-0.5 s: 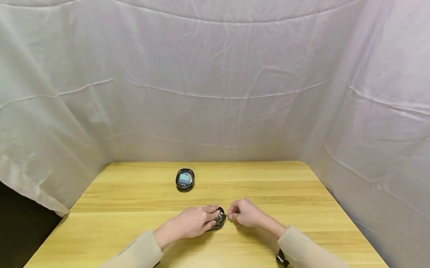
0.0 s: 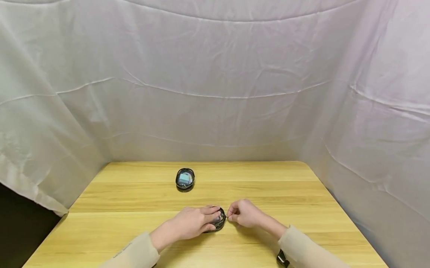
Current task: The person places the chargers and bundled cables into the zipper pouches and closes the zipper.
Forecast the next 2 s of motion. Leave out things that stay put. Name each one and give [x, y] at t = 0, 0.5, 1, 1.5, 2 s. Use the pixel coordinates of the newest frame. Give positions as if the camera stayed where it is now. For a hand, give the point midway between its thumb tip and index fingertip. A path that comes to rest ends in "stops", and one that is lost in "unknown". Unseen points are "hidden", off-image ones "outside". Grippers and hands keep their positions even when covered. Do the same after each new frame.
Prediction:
left hand: [219, 219] [220, 219] [219, 220] [219, 220] [217, 210]
right hand: [230, 219] [230, 222] [226, 228] [224, 229] [225, 218]

